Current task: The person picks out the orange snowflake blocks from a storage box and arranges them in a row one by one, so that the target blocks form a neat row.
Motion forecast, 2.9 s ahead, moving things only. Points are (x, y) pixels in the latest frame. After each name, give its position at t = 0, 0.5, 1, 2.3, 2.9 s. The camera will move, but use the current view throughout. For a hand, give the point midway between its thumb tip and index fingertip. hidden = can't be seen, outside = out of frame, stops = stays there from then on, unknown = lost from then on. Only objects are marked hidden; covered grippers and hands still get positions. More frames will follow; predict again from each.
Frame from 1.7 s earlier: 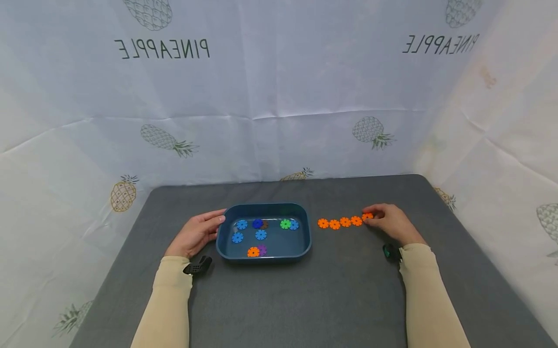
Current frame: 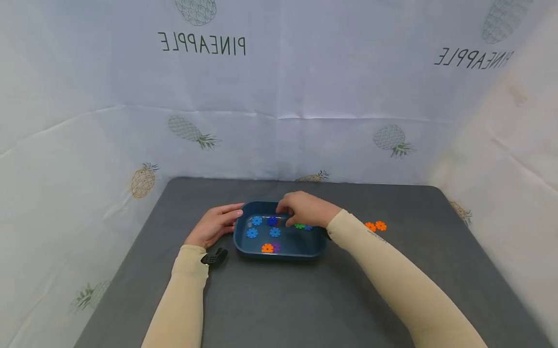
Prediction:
orange snowflake block: (268, 248) (268, 248) (266, 248) (284, 216) (343, 213)
right hand: (281, 222) (260, 250) (261, 252) (281, 221) (342, 215)

